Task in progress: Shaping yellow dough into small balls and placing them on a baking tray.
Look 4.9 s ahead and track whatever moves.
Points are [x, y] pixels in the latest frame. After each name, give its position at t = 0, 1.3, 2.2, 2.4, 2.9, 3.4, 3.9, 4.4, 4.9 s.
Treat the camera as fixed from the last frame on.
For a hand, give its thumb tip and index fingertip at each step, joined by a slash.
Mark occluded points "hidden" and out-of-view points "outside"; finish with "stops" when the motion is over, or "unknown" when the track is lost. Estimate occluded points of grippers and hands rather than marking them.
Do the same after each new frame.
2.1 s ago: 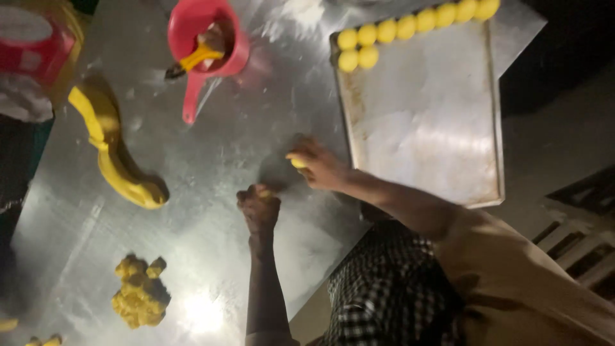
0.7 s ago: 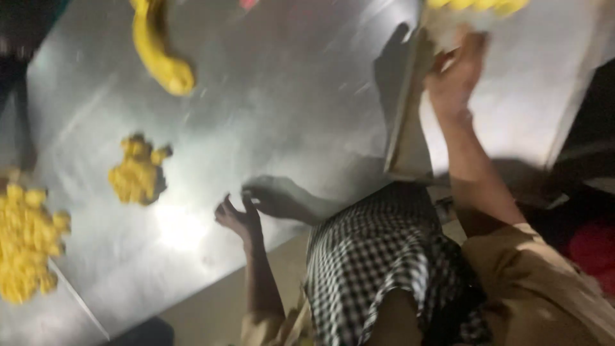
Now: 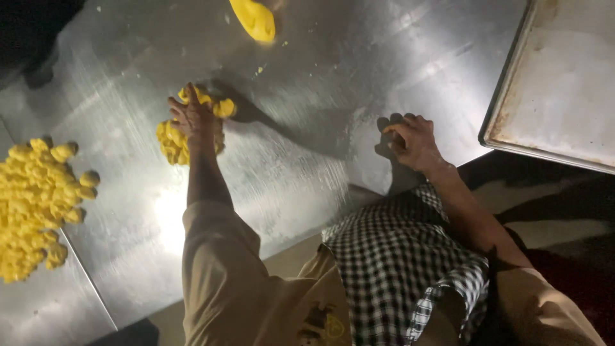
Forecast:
yellow dough ball: hidden [306, 142] [302, 153] [325, 105] [321, 188] [334, 118] [312, 164] [338, 130] [318, 147]
yellow dough ball: hidden [424, 90] [424, 85] [407, 48] [434, 130] [407, 46] [429, 110] [389, 92] [432, 91]
left hand: [208, 104]/[187, 85] [326, 129]/[311, 127] [316, 143]/[304, 139] [335, 95]/[330, 91] [335, 177]/[322, 168] [344, 106]/[339, 102] [324, 155]/[316, 151] [343, 117]/[339, 115] [325, 133]/[321, 133]
right hand: [393, 144]/[387, 134] [412, 98]/[421, 84] [420, 93]/[420, 79] [401, 49]/[406, 41] [425, 136]/[420, 121] [396, 50]/[401, 43] [424, 114]/[427, 104] [389, 90]/[393, 78] [426, 90]/[430, 84]

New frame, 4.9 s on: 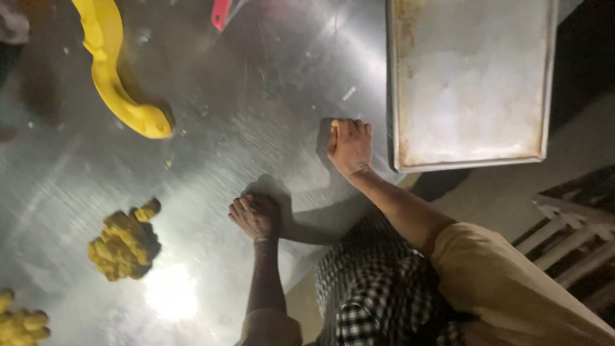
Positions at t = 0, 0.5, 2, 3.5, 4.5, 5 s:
yellow dough ball: [253, 213] [271, 198] [267, 169] outside stops
yellow dough ball: [337, 133] [303, 156] [305, 113] outside stops
left hand: [257, 197]/[252, 199] [275, 185]/[268, 179] [279, 158]/[268, 151] [273, 194]/[254, 191] [153, 217]/[131, 206] [267, 208]/[259, 188]
right hand: [333, 132]/[334, 127] [302, 155]/[299, 147] [305, 128]/[301, 117] outside [324, 196]/[319, 190] [299, 209]/[293, 192]

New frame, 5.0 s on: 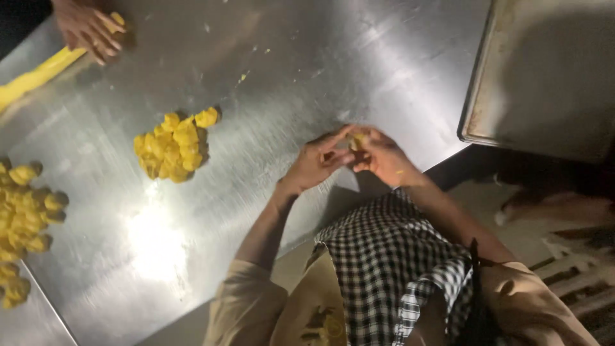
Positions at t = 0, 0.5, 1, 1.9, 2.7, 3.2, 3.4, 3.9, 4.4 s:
yellow dough ball: hidden [273, 147] [309, 130] [308, 113] [296, 127] [319, 179] [302, 147] [333, 127] [292, 116]
yellow dough ball: [357, 142] [413, 143] [384, 78] [382, 59] [392, 70] [396, 135] [410, 97] [372, 83] [400, 48]
left hand: [321, 147]/[319, 124] [274, 152]/[265, 144] [320, 120]/[313, 120] [315, 104]/[311, 100] [306, 120]/[300, 117] [336, 166]/[328, 158] [313, 137]/[308, 136] [342, 117]/[337, 114] [304, 105]/[297, 106]
right hand: [364, 142]/[357, 130] [406, 152]/[414, 134] [374, 86]/[381, 71] [378, 64]/[382, 51] [388, 80]/[387, 67] [390, 140]/[391, 127] [405, 106]/[407, 92] [373, 85]/[375, 76] [398, 56]/[400, 43]

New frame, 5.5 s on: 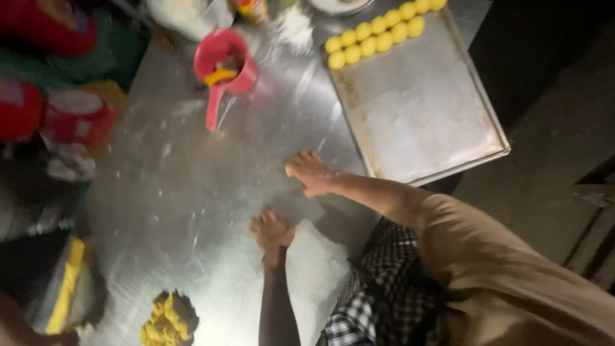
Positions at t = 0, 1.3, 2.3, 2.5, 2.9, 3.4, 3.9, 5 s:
yellow dough ball: [269, 227] [428, 18] hidden hidden hidden hidden hidden hidden
yellow dough ball: [293, 167] [440, 15] hidden hidden hidden hidden hidden hidden
left hand: [277, 217]/[265, 213] [431, 35]/[418, 7] [246, 299]/[223, 309] [211, 328]/[178, 339] [201, 336]/[176, 345] [174, 334]/[171, 332] [191, 291]/[171, 301] [292, 269]/[281, 264]
right hand: [303, 182]/[290, 169] [441, 28]/[446, 3] [398, 175]/[390, 174] [357, 237]/[348, 234] [354, 239]/[346, 237] [354, 239]/[346, 237] [355, 238]/[348, 231] [342, 208]/[329, 192]

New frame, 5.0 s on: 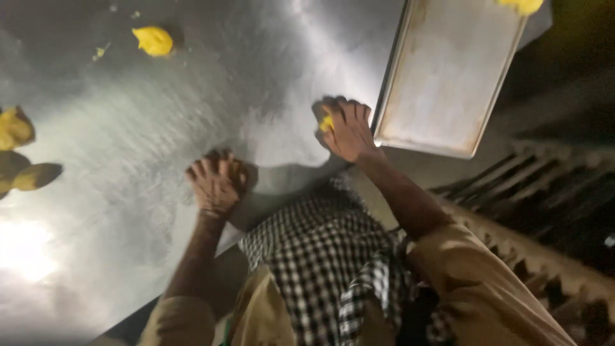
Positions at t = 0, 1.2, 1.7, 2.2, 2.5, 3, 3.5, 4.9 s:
yellow dough ball: [221, 175] [237, 84] [202, 151] [260, 145] [210, 153] [251, 139] [204, 117] [212, 151]
yellow dough ball: [328, 123] [284, 42] [322, 75] [293, 104] [323, 84] [289, 101] [314, 47] [327, 86]
left hand: [236, 162]/[223, 150] [251, 80]/[239, 73] [207, 140]/[193, 129] [268, 134]/[256, 127] [225, 143]/[211, 136] [258, 129]/[251, 122] [216, 102]/[205, 100] [237, 144]/[233, 137]
right hand: [328, 126]/[328, 102] [282, 40]/[288, 35] [323, 82]/[323, 68] [293, 106]/[294, 89] [323, 89]/[323, 80] [294, 99]/[291, 93] [314, 51]/[313, 42] [324, 89]/[325, 82]

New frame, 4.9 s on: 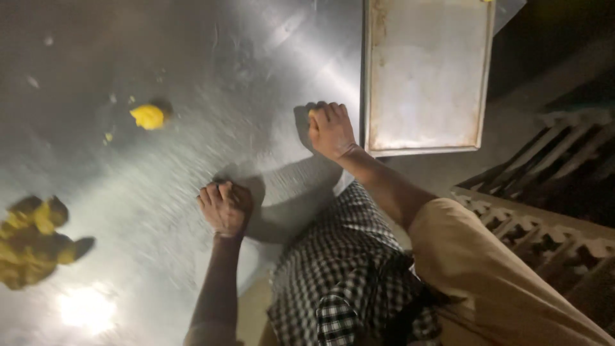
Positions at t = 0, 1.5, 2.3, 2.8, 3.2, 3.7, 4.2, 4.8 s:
yellow dough ball: [223, 200] outside outside outside outside outside hidden hidden
yellow dough ball: [315, 118] [407, 1] stops
yellow dough piece: [148, 116] [148, 116] [160, 126] [236, 170] [291, 203] [203, 195] [252, 174] [220, 160]
yellow dough piece: [67, 254] [67, 254] [67, 254] [94, 244] [301, 175] [305, 113] [274, 144] [284, 83]
left hand: [245, 188]/[240, 183] [391, 0]/outside [168, 130]/[152, 116] [103, 238]/[66, 244] [299, 198]/[281, 177] [224, 174]/[207, 175] [260, 158]/[251, 159] [229, 154]/[218, 147]
right hand: [312, 122]/[311, 116] [407, 8]/outside [370, 138]/[366, 134] [327, 192]/[323, 185] [307, 176]/[302, 162] [300, 118]/[302, 102] [278, 144]/[271, 140] [284, 86]/[283, 80]

